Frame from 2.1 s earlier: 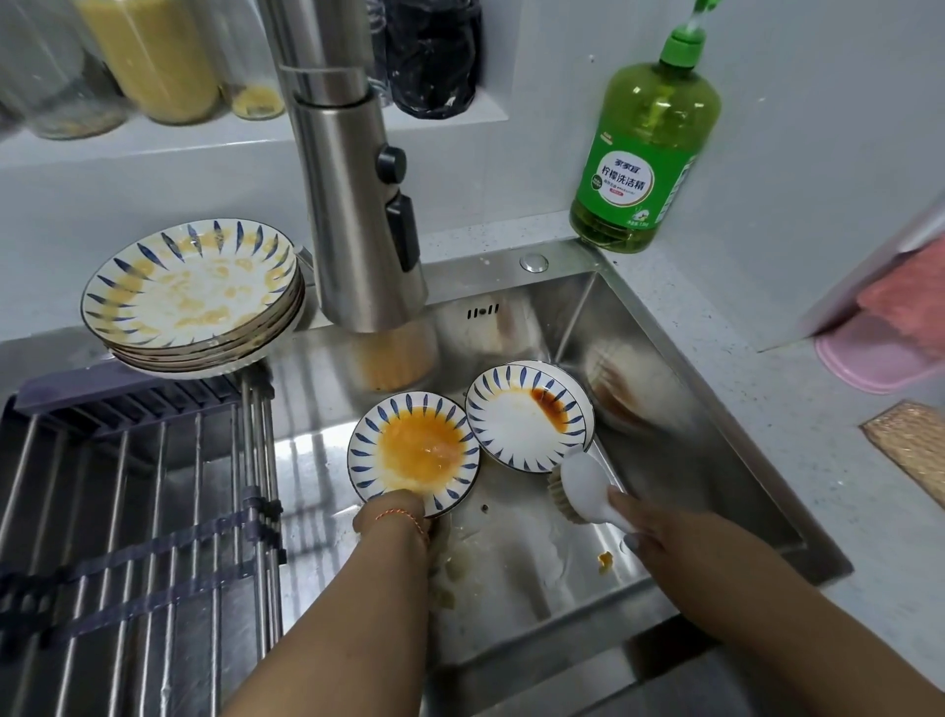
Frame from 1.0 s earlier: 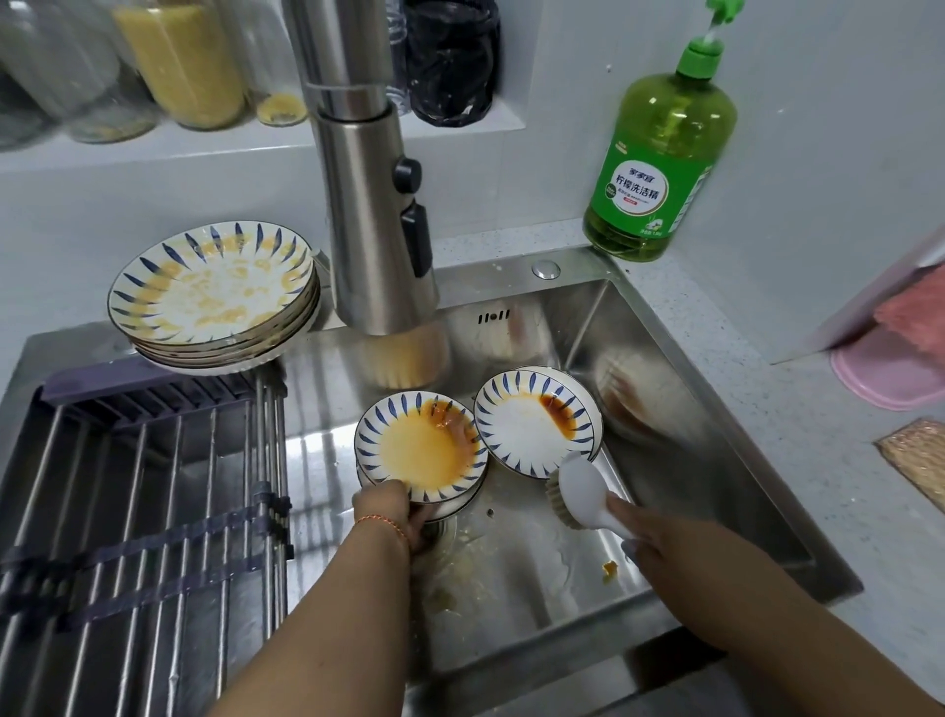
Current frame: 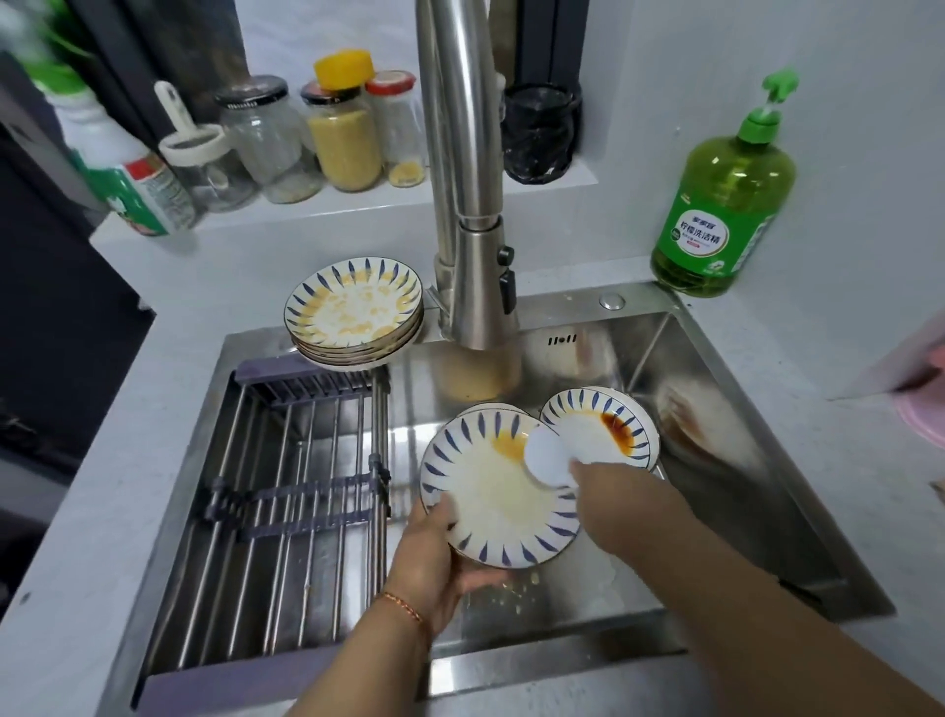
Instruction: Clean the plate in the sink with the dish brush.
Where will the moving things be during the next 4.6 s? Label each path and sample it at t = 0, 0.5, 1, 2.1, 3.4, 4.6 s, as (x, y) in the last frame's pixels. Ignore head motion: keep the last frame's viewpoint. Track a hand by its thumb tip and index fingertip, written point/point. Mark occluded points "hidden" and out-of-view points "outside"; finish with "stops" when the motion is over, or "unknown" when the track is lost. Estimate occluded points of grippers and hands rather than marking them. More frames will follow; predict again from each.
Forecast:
white dish brush with dark handle: (552, 458) (568, 492) (564, 501) (560, 429) (540, 439) (588, 472)
blue-striped white plate: (499, 488) (510, 492) (511, 482) (533, 485) (542, 512) (510, 491)
left hand: (453, 497)/(460, 485) (435, 477)/(464, 467) (433, 453)/(466, 458) (457, 448)/(486, 439) (464, 463)/(497, 462) (432, 454)/(461, 443)
right hand: (590, 485)/(571, 459) (613, 500)/(593, 489) (609, 515)/(596, 503) (606, 463)/(576, 405) (608, 481)/(555, 424) (643, 492)/(607, 453)

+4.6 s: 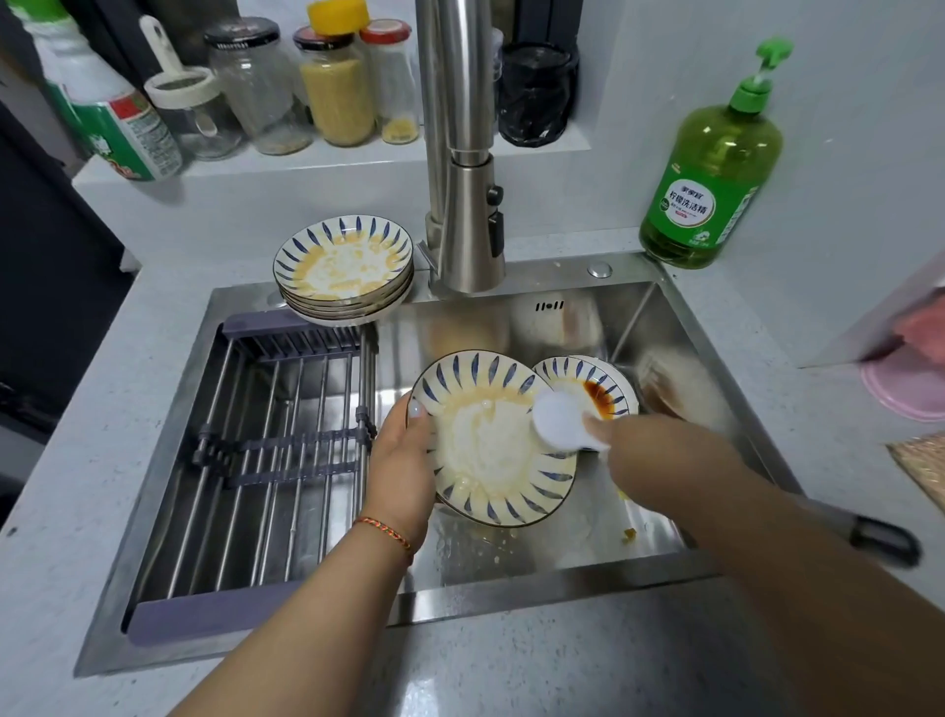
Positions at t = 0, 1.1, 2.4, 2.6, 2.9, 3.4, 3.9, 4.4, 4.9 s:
white dish brush with dark handle: (567, 423) (572, 395) (521, 380) (472, 400) (491, 401) (584, 402) (581, 377) (522, 363) (553, 388)
blue-striped white plate: (492, 438) (506, 444) (488, 451) (494, 445) (487, 463) (486, 439) (505, 473) (499, 467) (485, 454)
left hand: (418, 400)/(446, 392) (492, 489)/(483, 450) (490, 445)/(472, 417) (493, 450)/(476, 399) (491, 445)/(468, 420) (482, 452)/(454, 410) (500, 473)/(487, 429) (509, 466)/(489, 431) (492, 456)/(469, 420)
right hand: (617, 440)/(586, 406) (556, 400)/(539, 439) (554, 424)/(544, 355) (513, 435)/(496, 365) (532, 439)/(510, 368) (541, 437)/(548, 450) (566, 423)/(560, 397) (562, 412)/(534, 350) (572, 414)/(551, 391)

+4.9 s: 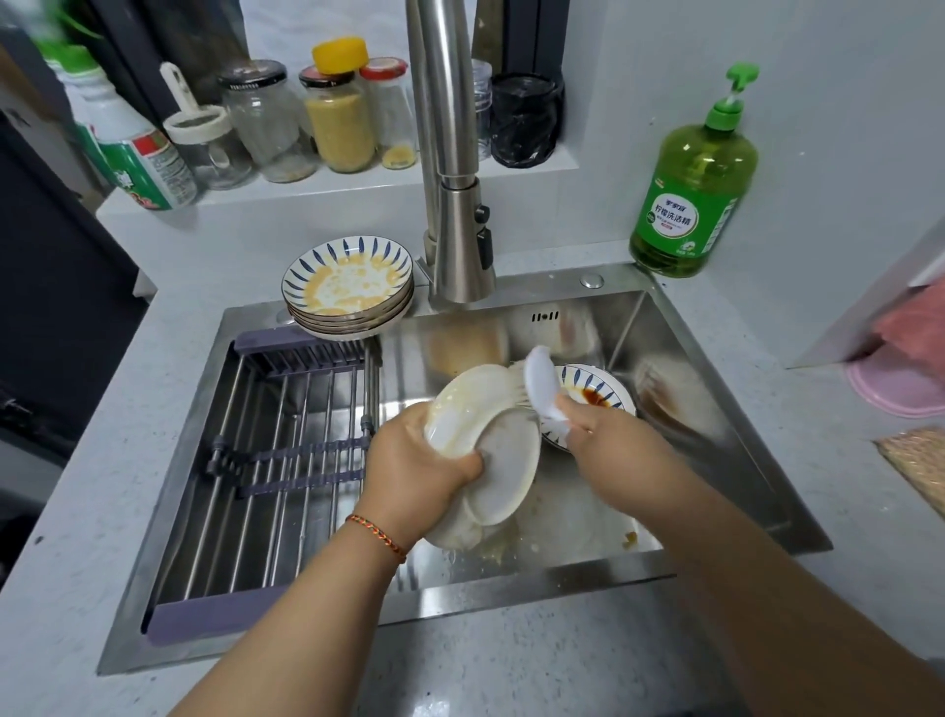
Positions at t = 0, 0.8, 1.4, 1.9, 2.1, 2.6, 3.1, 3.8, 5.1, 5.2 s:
white dish brush with dark handle: (545, 390) (575, 374) (467, 396) (499, 373) (511, 371) (554, 432) (553, 372) (539, 390) (481, 381) (465, 408)
blue-striped white plate: (481, 452) (499, 465) (482, 458) (481, 443) (480, 438) (454, 413) (482, 462) (452, 436) (451, 433) (439, 425)
left hand: (488, 455)/(466, 421) (490, 459)/(473, 419) (483, 451)/(479, 426) (488, 444)/(467, 422) (488, 444)/(469, 416) (464, 415)/(422, 390) (472, 447)/(462, 412) (455, 441)/(434, 411) (446, 422)/(418, 394) (437, 410)/(404, 384)
right hand: (564, 414)/(544, 394) (541, 438)/(548, 403) (520, 437)/(475, 381) (548, 403)/(523, 356) (552, 403)/(523, 361) (534, 452)/(531, 449) (529, 439)/(534, 399) (568, 417)/(552, 400) (541, 424)/(506, 354) (522, 445)/(485, 377)

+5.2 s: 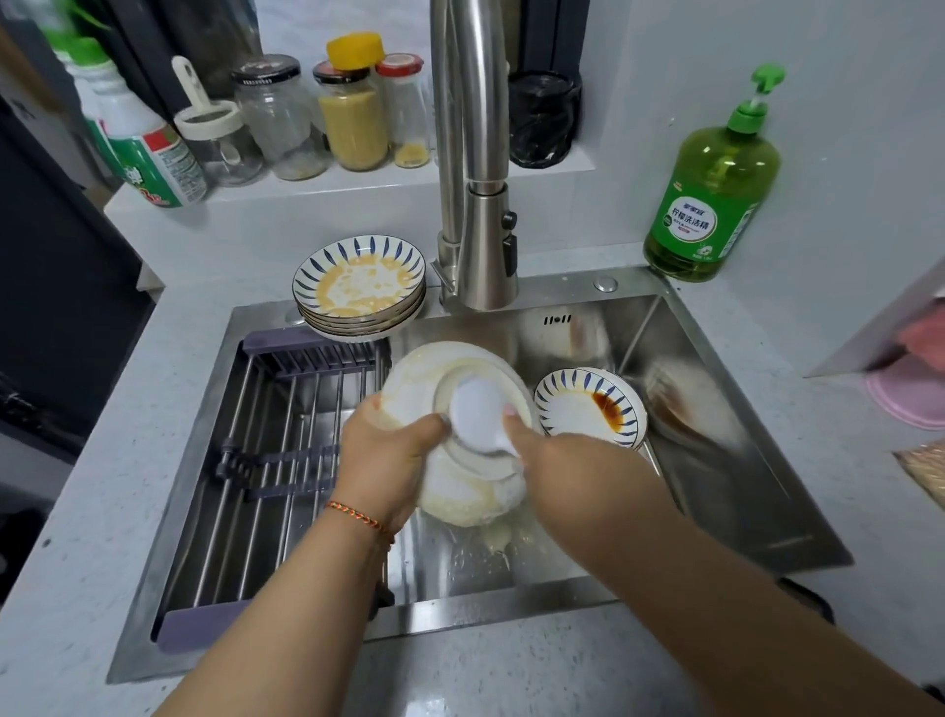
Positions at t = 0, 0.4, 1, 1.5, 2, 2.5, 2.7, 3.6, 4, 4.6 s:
white dish brush with dark handle: (484, 417) (519, 402) (503, 438) (517, 432) (527, 429) (550, 437) (564, 437) (594, 423) (581, 420) (609, 430)
blue-striped white plate: (456, 433) (432, 412) (346, 267) (352, 283) (357, 270) stops
plain white plate with dark rim: hidden (483, 423) (483, 423) (483, 423) (483, 423) (483, 423) (483, 423) (480, 433) (466, 431) (520, 414)
left hand: (455, 419)/(421, 391) (420, 399)/(390, 372) (342, 296)/(315, 288) (346, 320)/(360, 311) (359, 329)/(388, 288) (430, 409)/(430, 396) (469, 481)/(463, 487) (473, 481)/(466, 470) (431, 475)/(436, 465) (488, 460)/(493, 448)
right hand: (542, 456)/(504, 385) (550, 429)/(535, 399) (526, 468)/(506, 422) (545, 459)/(526, 419) (551, 453)/(534, 414) (572, 460)/(557, 421) (584, 460)/(569, 420) (612, 447)/(599, 406) (606, 446)/(588, 408) (637, 458)/(616, 414)

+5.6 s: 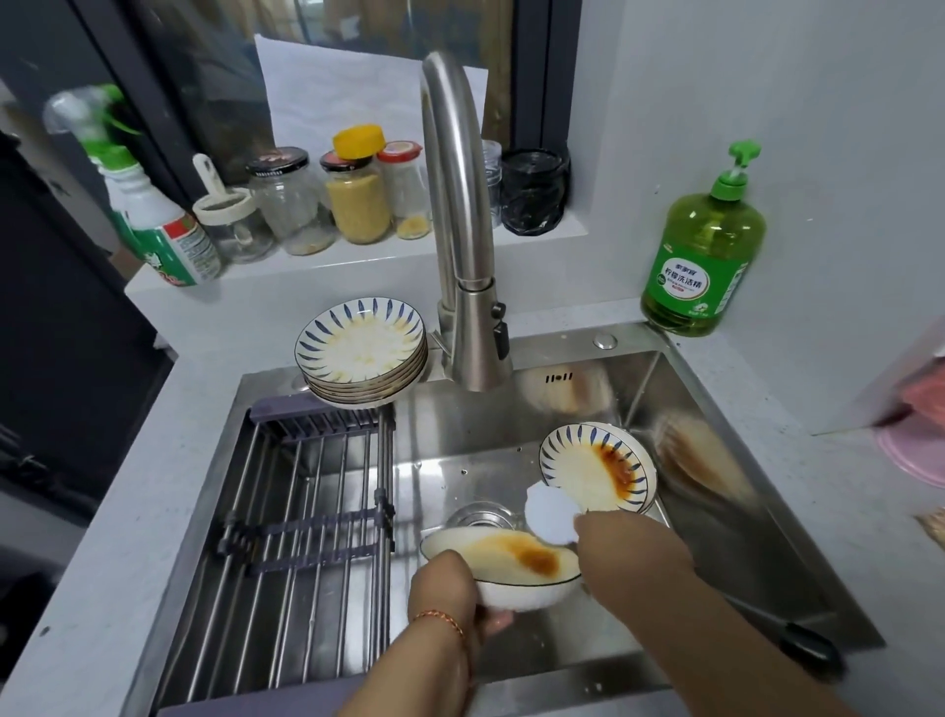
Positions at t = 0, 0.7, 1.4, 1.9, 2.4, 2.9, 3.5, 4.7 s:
white dish brush with dark handle: (555, 516) (508, 536) (515, 571) (488, 515) (538, 461) (576, 525) (613, 466) (565, 458)
plain white plate with dark rim: (505, 566) (528, 538) (520, 531) (533, 517) (533, 525) (512, 519) (513, 519) (507, 543)
left hand: (473, 569)/(486, 558) (460, 505)/(481, 512) (438, 501)/(469, 502) (449, 488)/(481, 487) (453, 478)/(483, 473) (440, 476)/(469, 475) (442, 492)/(469, 504) (499, 547)/(484, 515)
right hand: (590, 541)/(587, 530) (561, 556)/(533, 535) (571, 578)/(543, 559) (537, 536)/(497, 500) (588, 487)/(560, 463) (627, 533)/(592, 515) (589, 532)/(596, 523) (600, 488)/(579, 452)

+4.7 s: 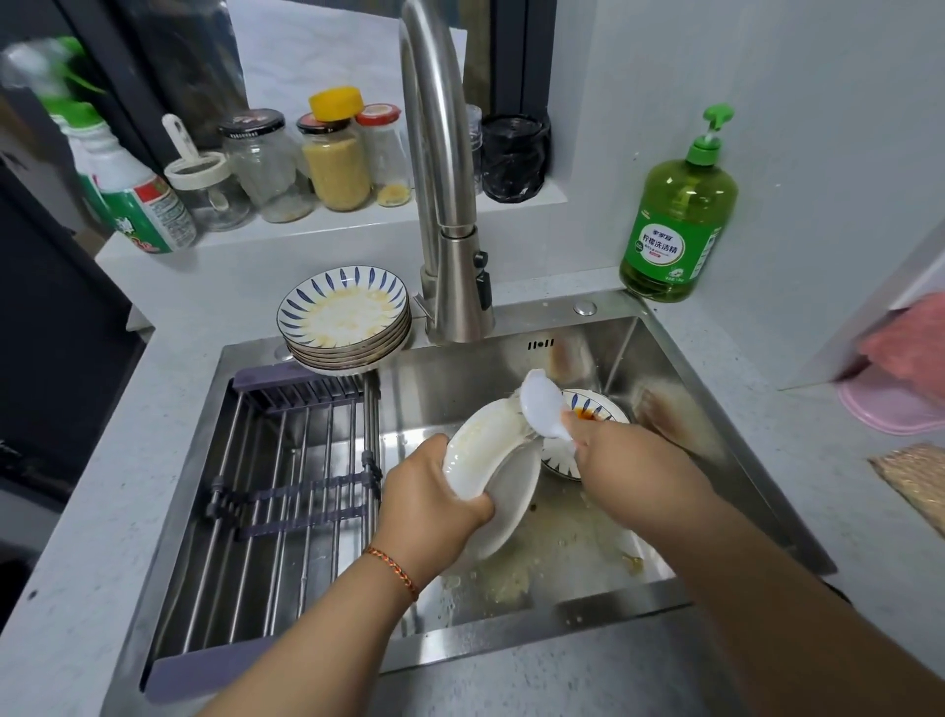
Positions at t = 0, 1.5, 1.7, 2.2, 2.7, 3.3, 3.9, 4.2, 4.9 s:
white dish brush with dark handle: (546, 409) (583, 413) (556, 405) (497, 420) (500, 412) (583, 454) (577, 432) (495, 419) (544, 400)
plain white plate with dark rim: (492, 480) (488, 483) (488, 523) (478, 505) (480, 494) (481, 462) (487, 494) (483, 503) (476, 480)
left hand: (484, 494)/(469, 465) (470, 486)/(449, 448) (474, 509)/(465, 468) (484, 486)/(470, 455) (479, 486)/(463, 458) (486, 483)/(454, 453) (483, 500)/(457, 458) (488, 494)/(467, 460) (470, 488)/(448, 448)
right hand: (579, 434)/(560, 404) (542, 472)/(553, 451) (536, 478)/(538, 431) (534, 457)/(509, 409) (538, 450)/(511, 396) (523, 481)/(540, 476) (605, 460)/(588, 431) (534, 452)/(507, 401) (573, 421)/(560, 415)

